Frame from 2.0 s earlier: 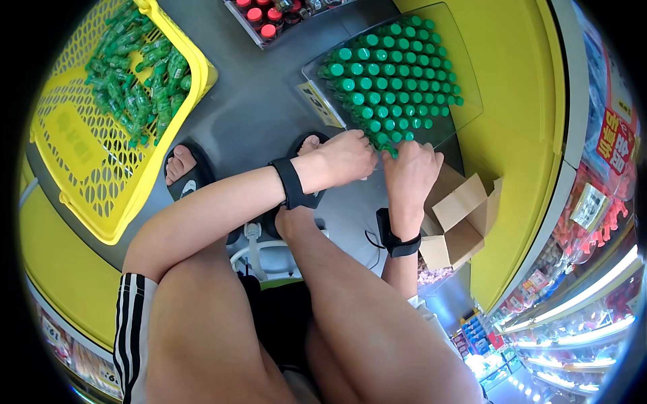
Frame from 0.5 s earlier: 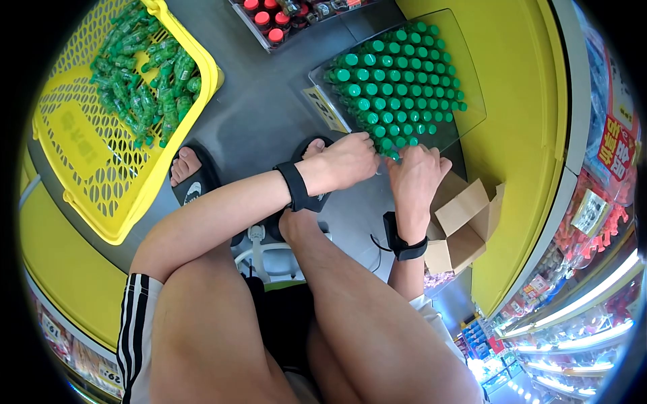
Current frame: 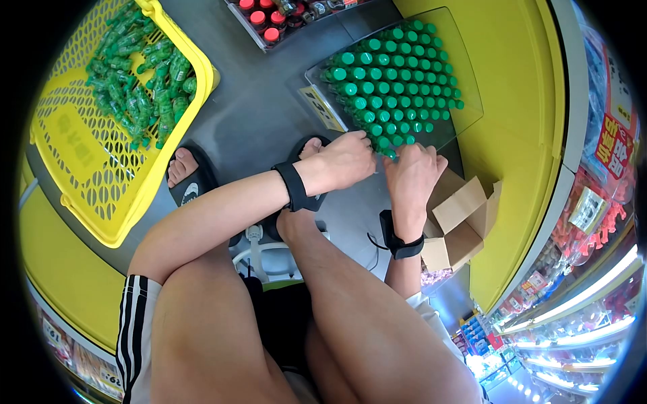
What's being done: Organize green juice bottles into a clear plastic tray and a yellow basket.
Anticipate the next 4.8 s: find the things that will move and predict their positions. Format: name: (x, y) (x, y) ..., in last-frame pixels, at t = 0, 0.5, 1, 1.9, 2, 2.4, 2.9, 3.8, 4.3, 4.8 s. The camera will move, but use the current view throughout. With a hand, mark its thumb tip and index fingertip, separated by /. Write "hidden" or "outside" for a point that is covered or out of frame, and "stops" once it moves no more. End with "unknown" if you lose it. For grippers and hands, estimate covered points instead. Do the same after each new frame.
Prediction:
small green juice bottle: hidden hidden hidden hidden hidden hidden (133, 43) (116, 52) (103, 90) (140, 68)
left hand: (349, 163)/(354, 159) (348, 160)/(355, 157) (325, 150)/(343, 133) (70, 94)/(67, 95) (73, 81)/(72, 84) (109, 62)/(108, 58) (123, 61)/(120, 36) (97, 48)/(101, 41) (84, 48)/(92, 46) (131, 93)/(126, 42)
right hand: (391, 158)/(401, 158) (392, 148)/(403, 151) (375, 119)/(374, 108) (87, 86)/(92, 77) (100, 73)/(104, 62) (121, 52)/(129, 33) (145, 44)/(142, 26) (120, 49)/(126, 40) (105, 102)/(110, 68) (151, 97)/(146, 48)

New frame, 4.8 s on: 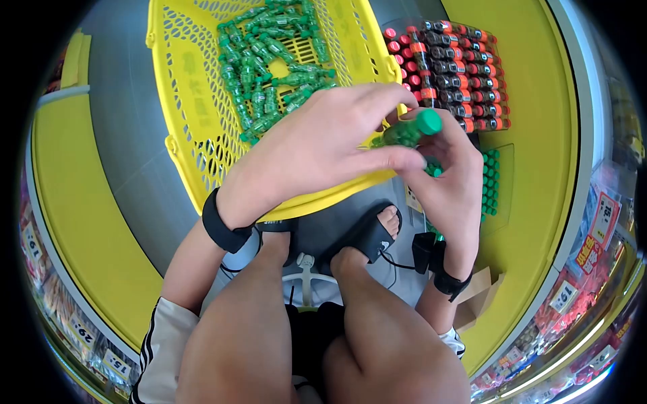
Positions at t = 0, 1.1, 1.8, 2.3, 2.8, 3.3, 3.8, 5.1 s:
small green juice bottle: (406, 132) (481, 209) (443, 189) (431, 174) (428, 169) (426, 168) (431, 172) (425, 167)
left hand: (408, 152)/(407, 102) (443, 196)/(454, 189) (409, 201)/(416, 191) (401, 196)/(407, 187) (403, 197)/(412, 189) (404, 196)/(414, 189) (417, 174)/(425, 168) (405, 181)/(424, 170)
right hand: (391, 152)/(408, 117) (480, 208)/(485, 201) (445, 190)/(453, 184) (429, 177)/(434, 167) (425, 171)/(431, 163) (423, 170)/(429, 163) (430, 178)/(435, 168) (438, 176)/(444, 168)

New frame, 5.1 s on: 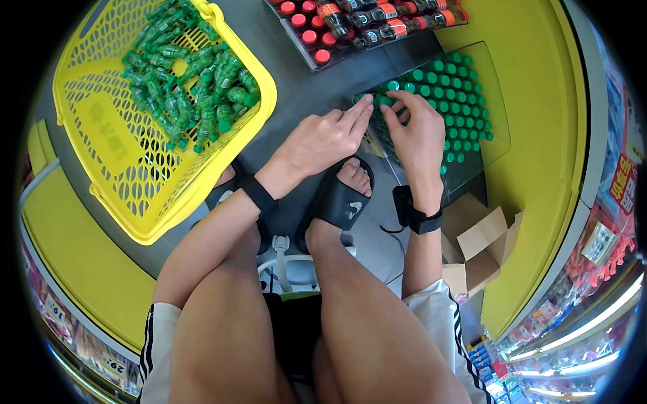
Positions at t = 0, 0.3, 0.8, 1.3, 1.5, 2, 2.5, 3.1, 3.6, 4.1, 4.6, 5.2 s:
small green juice bottle: hidden hidden hidden hidden hidden hidden (194, 70) (189, 67) (186, 73) (179, 87) (206, 115) (268, 83)
left hand: (346, 126)/(364, 104) (350, 124)/(367, 106) (340, 149)/(354, 120) (151, 98)/(143, 92) (127, 98)/(122, 94) (166, 81)/(168, 73) (181, 92)/(187, 70) (176, 90)/(183, 72) (163, 77)/(167, 56) (160, 97)/(160, 74) (190, 130)/(176, 104) (263, 129)/(253, 76)
right hand: (387, 107)/(392, 94) (390, 103)/(394, 90) (369, 102)/(367, 88) (215, 109)/(212, 100) (151, 103)/(155, 92) (174, 73)/(179, 57) (206, 60)/(205, 54) (197, 64)/(202, 63) (216, 80)/(210, 62) (199, 91)/(203, 74) (248, 132)/(239, 98) (252, 158)/(272, 120)

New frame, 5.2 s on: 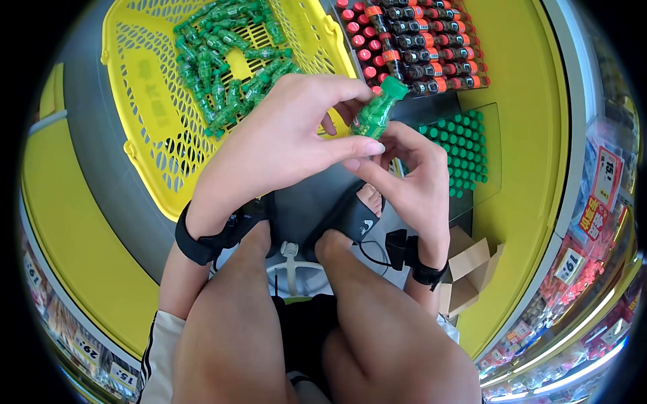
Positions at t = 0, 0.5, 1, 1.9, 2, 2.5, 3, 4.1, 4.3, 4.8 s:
small green juice bottle: (376, 111) (428, 142) (448, 173) (417, 154) (416, 156) (410, 154) (408, 152) (406, 151) (406, 151) hidden
left hand: (373, 145)/(371, 102) (401, 163)/(431, 124) (415, 168)/(432, 154) (396, 167)/(406, 146) (396, 165)/(406, 146) (390, 166)/(401, 148) (394, 160)/(404, 146) (381, 167)/(397, 153) (381, 166)/(396, 151) (397, 164)/(413, 146)
right hand: (343, 162)/(359, 137) (436, 146)/(445, 123) (438, 172)/(454, 162) (419, 161)/(428, 149) (417, 162)/(425, 150) (407, 162)/(414, 148) (407, 158)/(412, 146) (407, 154)/(414, 149) (407, 154)/(414, 149) (417, 148)/(440, 125)

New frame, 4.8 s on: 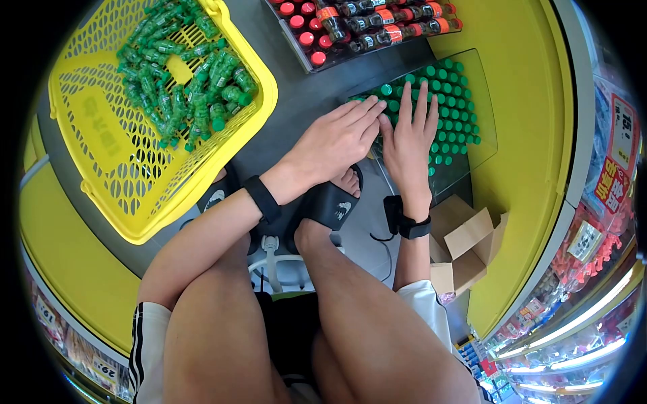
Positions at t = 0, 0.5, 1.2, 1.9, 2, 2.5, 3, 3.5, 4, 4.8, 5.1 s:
small green juice bottle: hidden hidden hidden hidden hidden hidden (188, 57) (197, 60) (190, 62) (167, 74) (186, 91)
left hand: (359, 136)/(376, 112) (358, 138)/(375, 110) (369, 134)/(379, 112) (139, 86)/(137, 78) (122, 81)/(120, 74) (140, 65)/(139, 61) (186, 68)/(188, 43) (190, 72)/(189, 55) (174, 74)/(177, 59) (146, 87)/(152, 61) (151, 100)/(163, 72)
right hand: (384, 114)/(406, 83) (382, 111)/(410, 83) (387, 118)/(388, 88) (180, 102)/(154, 55) (140, 98)/(121, 60) (148, 51)/(147, 35) (198, 45)/(196, 46) (201, 45)/(204, 45) (199, 44)/(203, 45) (179, 73)/(188, 61) (211, 108)/(219, 86)

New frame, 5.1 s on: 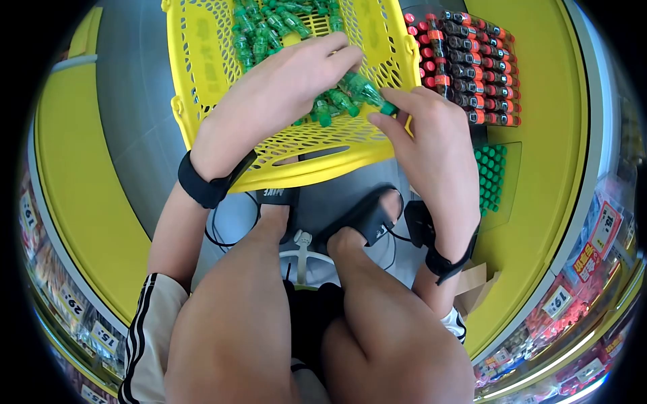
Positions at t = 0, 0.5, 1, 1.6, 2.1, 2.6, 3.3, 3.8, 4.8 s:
small green juice bottle: (365, 91) (449, 144) (483, 203) (455, 195) (440, 187) (438, 184) (436, 183) (434, 178) hidden
left hand: (318, 72)/(351, 61) (411, 124)/(438, 116) (434, 193)/(455, 180) (414, 209)/(440, 182) (409, 206)/(430, 183) (416, 198)/(434, 177) (412, 190)/(428, 177) (409, 189)/(426, 174) (377, 93)/(375, 83)
right hand: (384, 119)/(394, 107) (448, 162)/(463, 143) (479, 208)/(490, 200) (456, 201)/(466, 193) (440, 192)/(446, 182) (436, 187)/(441, 176) (437, 186)/(442, 181) (436, 182)/(444, 177) (409, 110)/(416, 99)

